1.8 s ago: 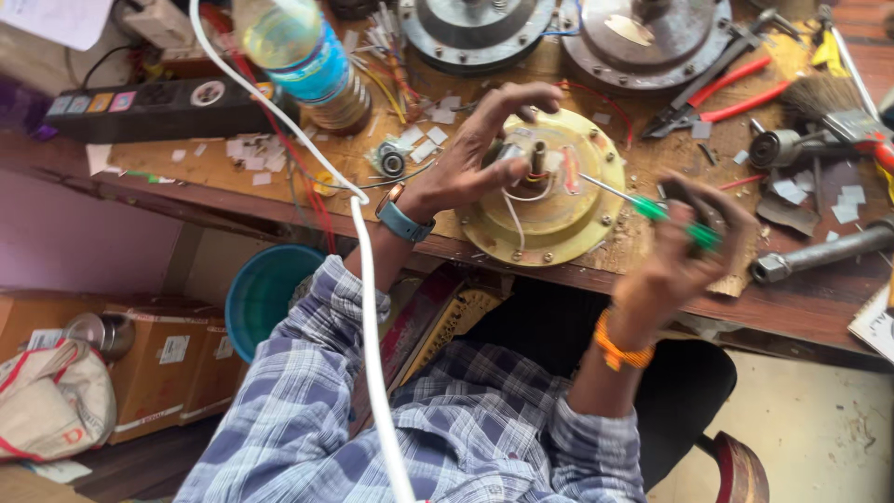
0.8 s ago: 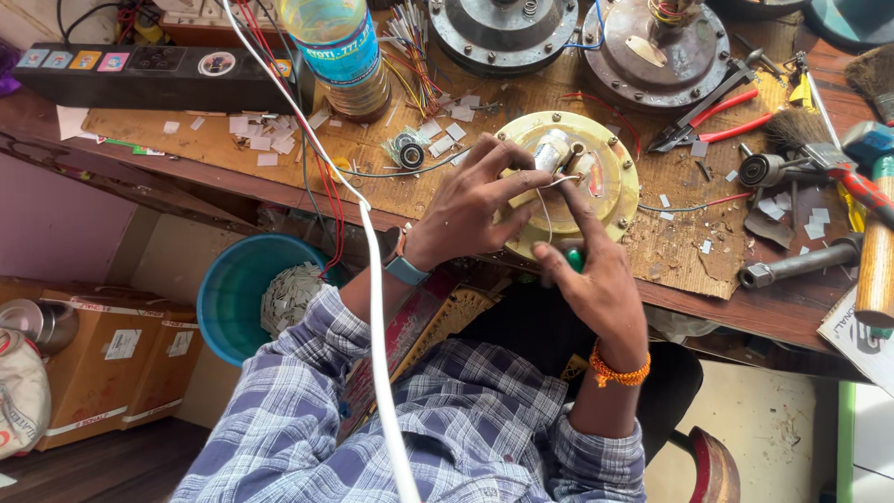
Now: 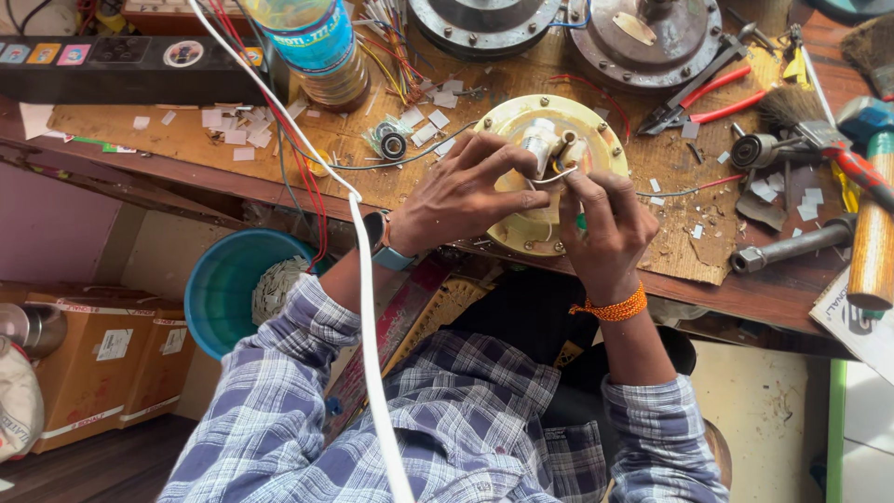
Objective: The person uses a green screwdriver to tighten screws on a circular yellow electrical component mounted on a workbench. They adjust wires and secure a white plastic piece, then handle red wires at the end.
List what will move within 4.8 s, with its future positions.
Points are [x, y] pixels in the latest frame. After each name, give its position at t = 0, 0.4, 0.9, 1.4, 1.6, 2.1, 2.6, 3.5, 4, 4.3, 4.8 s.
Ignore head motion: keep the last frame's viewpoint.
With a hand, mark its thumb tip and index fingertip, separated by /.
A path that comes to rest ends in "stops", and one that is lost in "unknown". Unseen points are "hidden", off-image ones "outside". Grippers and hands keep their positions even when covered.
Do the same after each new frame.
green screwdriver: [581, 222] [617, 231] [589, 226] [614, 223] [624, 232] [605, 233] [584, 231] [609, 227] [593, 238] [594, 239] [614, 220]
thin white wires: [550, 179] [545, 207] [538, 192] [585, 168] [592, 173] [585, 165] [567, 175] [591, 171] hidden hidden hidden
left hand: [512, 210]/[541, 199] [527, 210]/[526, 197] [521, 224]/[528, 209] [565, 199]/[570, 183] [576, 182]/[569, 167] [555, 172]/[563, 165] [543, 188]/[550, 186] [579, 195]/[574, 179] [575, 183]/[572, 165] [566, 181]/[562, 170] [555, 192]/[579, 165]
right hand: [565, 185]/[571, 176] [605, 201]/[609, 202] [561, 193]/[558, 161] [589, 181]/[600, 175] [603, 187]/[610, 182] [575, 187]/[585, 172] [558, 192]/[597, 172] [587, 182]/[596, 172] [581, 201]/[591, 193] [579, 196]/[590, 192] [589, 181]/[596, 179]

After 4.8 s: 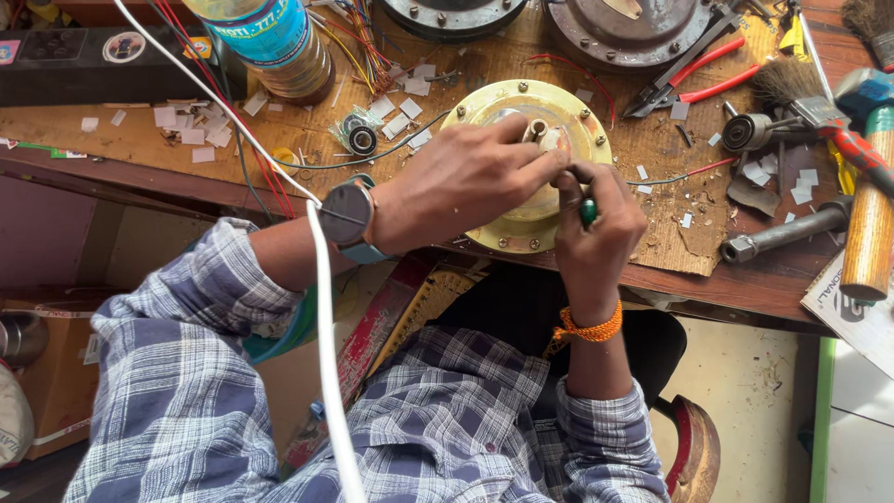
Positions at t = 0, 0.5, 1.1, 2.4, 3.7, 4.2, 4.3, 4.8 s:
green screwdriver: [588, 211] [600, 197] [608, 179] [606, 219] [617, 216] [624, 202] stops
thin white wires: hidden [555, 157] hidden [563, 174] [568, 185] [574, 183] [568, 185] [574, 178]
left hand: [525, 183]/[548, 154] [528, 179]/[550, 154] [544, 169]/[567, 152] [541, 176]/[557, 161] [551, 182]/[564, 170] [548, 186]/[565, 170] [548, 189]/[564, 171] [549, 179]/[567, 165]
right hand: [560, 169]/[569, 167] [563, 170]/[559, 174] [573, 163]/[561, 171] [560, 182]/[578, 172] [566, 189]/[592, 168] [584, 189]/[582, 185] [574, 197]/[593, 176] [573, 196]/[592, 175]

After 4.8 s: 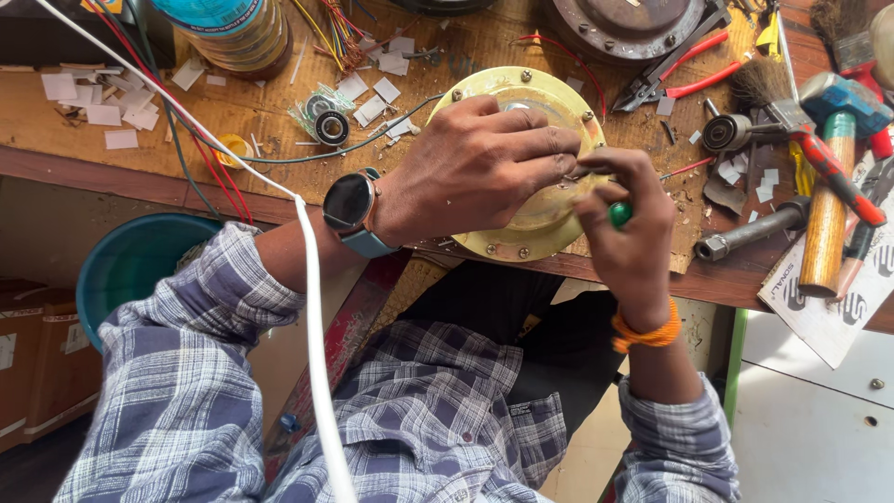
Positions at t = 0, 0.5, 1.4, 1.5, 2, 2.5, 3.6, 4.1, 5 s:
green screwdriver: [619, 214] [604, 230] [611, 220] [612, 219] [615, 213] [579, 240] [600, 220] [581, 229] [677, 378]
thin white wires: [571, 179] [569, 181] [565, 186] [568, 182] hidden hidden [543, 166] [520, 182] hidden
left hand: [546, 179]/[566, 166] [549, 182]/[564, 167] [545, 185]/[564, 161] [548, 186]/[566, 164] [555, 180]/[559, 159] [557, 182]/[564, 161] [538, 167]/[545, 149] [554, 205]/[556, 109] [569, 173]/[570, 126]
right hand: [568, 197]/[588, 175] [597, 179]/[574, 198] [570, 174]/[576, 171] [578, 178]/[577, 178] [575, 173]/[577, 171] [572, 191]/[576, 175] [552, 176]/[566, 163] [553, 186]/[566, 189] [737, 368]/[710, 363]

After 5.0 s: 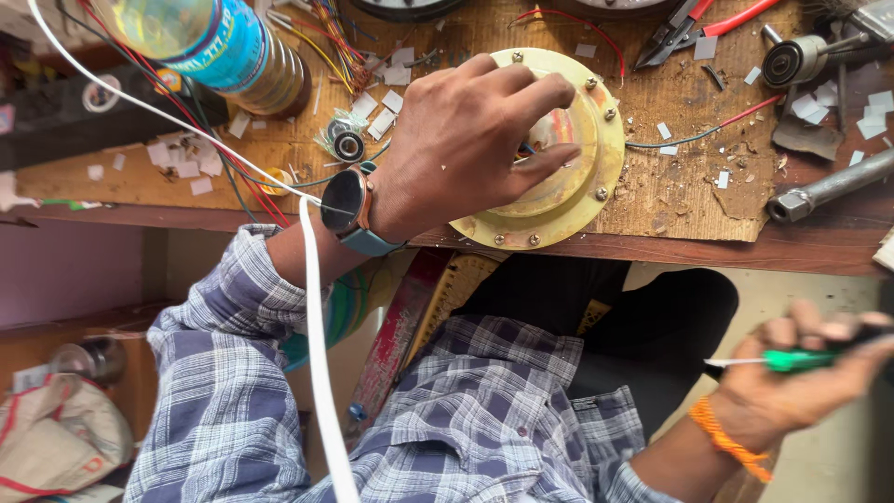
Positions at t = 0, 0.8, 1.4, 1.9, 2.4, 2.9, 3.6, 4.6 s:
green screwdriver: [782, 361] [631, 358] [609, 185] [583, 170] [545, 204] [544, 213] [529, 209] [654, 218]
thin white wires: hidden [520, 153] [520, 153] [514, 160] [493, 172] [499, 183] [547, 156] [502, 168]
left hand: [566, 149]/[556, 96] [551, 170]/[581, 94] [497, 140]/[528, 32] [517, 181]/[522, 80] [509, 166]/[528, 83] [543, 147]/[549, 120] [539, 170]/[536, 129] [516, 169]/[540, 108]
right hand: [871, 347]/[828, 341] [656, 350]/[638, 305] [562, 176]/[579, 155] [543, 152]/[557, 141] [521, 184]/[531, 172] [533, 192]/[541, 176] [530, 195]/[532, 174] [623, 213]/[648, 178]

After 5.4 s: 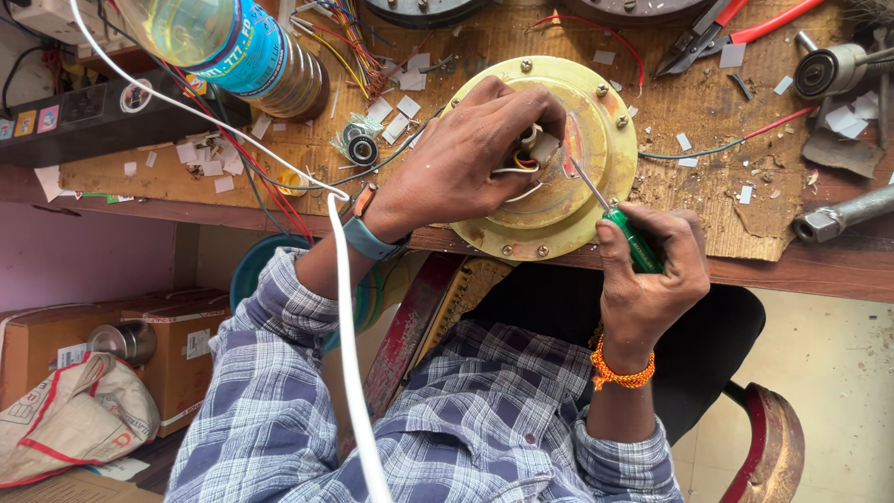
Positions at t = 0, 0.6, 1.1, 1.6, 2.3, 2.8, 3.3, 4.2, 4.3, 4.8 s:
green screwdriver: [620, 225] [610, 228] [615, 220] [629, 216] [605, 189] [598, 185] [592, 182] [601, 176] [592, 181] [595, 182]
thin white wires: [518, 182] [515, 183] [513, 181] [519, 181] [534, 164] [530, 168] [527, 172] [538, 175] stops
left hand: [536, 183]/[553, 124] [533, 184]/[552, 127] [529, 179]/[550, 127] [537, 186]/[562, 122] [529, 186]/[534, 93] [529, 186]/[539, 112] [529, 187]/[539, 121] [544, 176]/[524, 133] [541, 179]/[519, 134] [535, 182]/[528, 129]
right hand: [598, 218]/[627, 212] [583, 222]/[616, 211] [589, 215]/[615, 198] [597, 208]/[617, 191] [563, 177]/[593, 150] [569, 182]/[575, 160] [566, 178]/[567, 159] [558, 169]/[578, 162] [555, 173]/[573, 164] [556, 168]/[581, 167]

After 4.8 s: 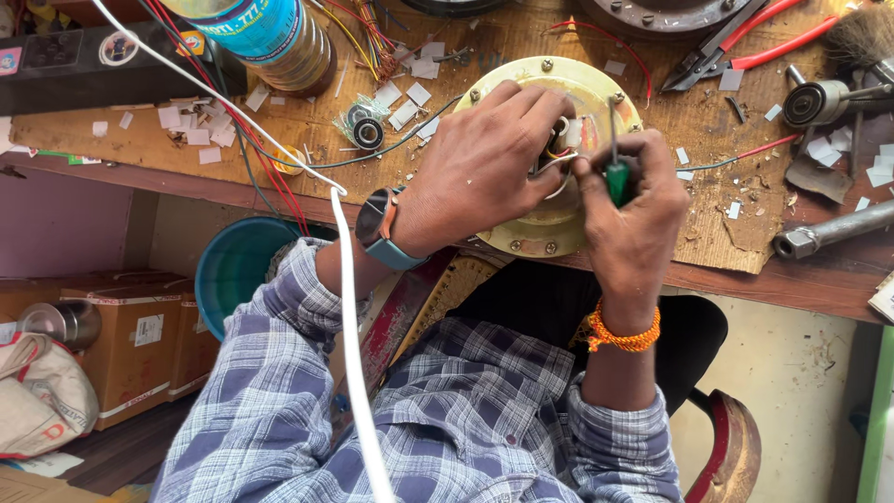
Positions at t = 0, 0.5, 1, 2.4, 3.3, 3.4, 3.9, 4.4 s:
green screwdriver: [615, 173] [614, 168] [613, 151] [773, 231] [630, 228] [632, 225] [657, 204] [662, 197]
left hand: [559, 168]/[558, 114] [562, 169]/[570, 108] [551, 166]/[570, 105] [554, 169]/[571, 123] [553, 167]/[573, 121] [553, 168]/[570, 121] [551, 163]/[573, 122] [543, 164]/[578, 119]
right hand: [578, 157]/[603, 157] [575, 168]/[610, 118] [578, 154]/[597, 106] [742, 234]/[884, 221] [620, 222]/[665, 242] [616, 224]/[664, 240] [632, 206]/[723, 178] [641, 191]/[726, 170]

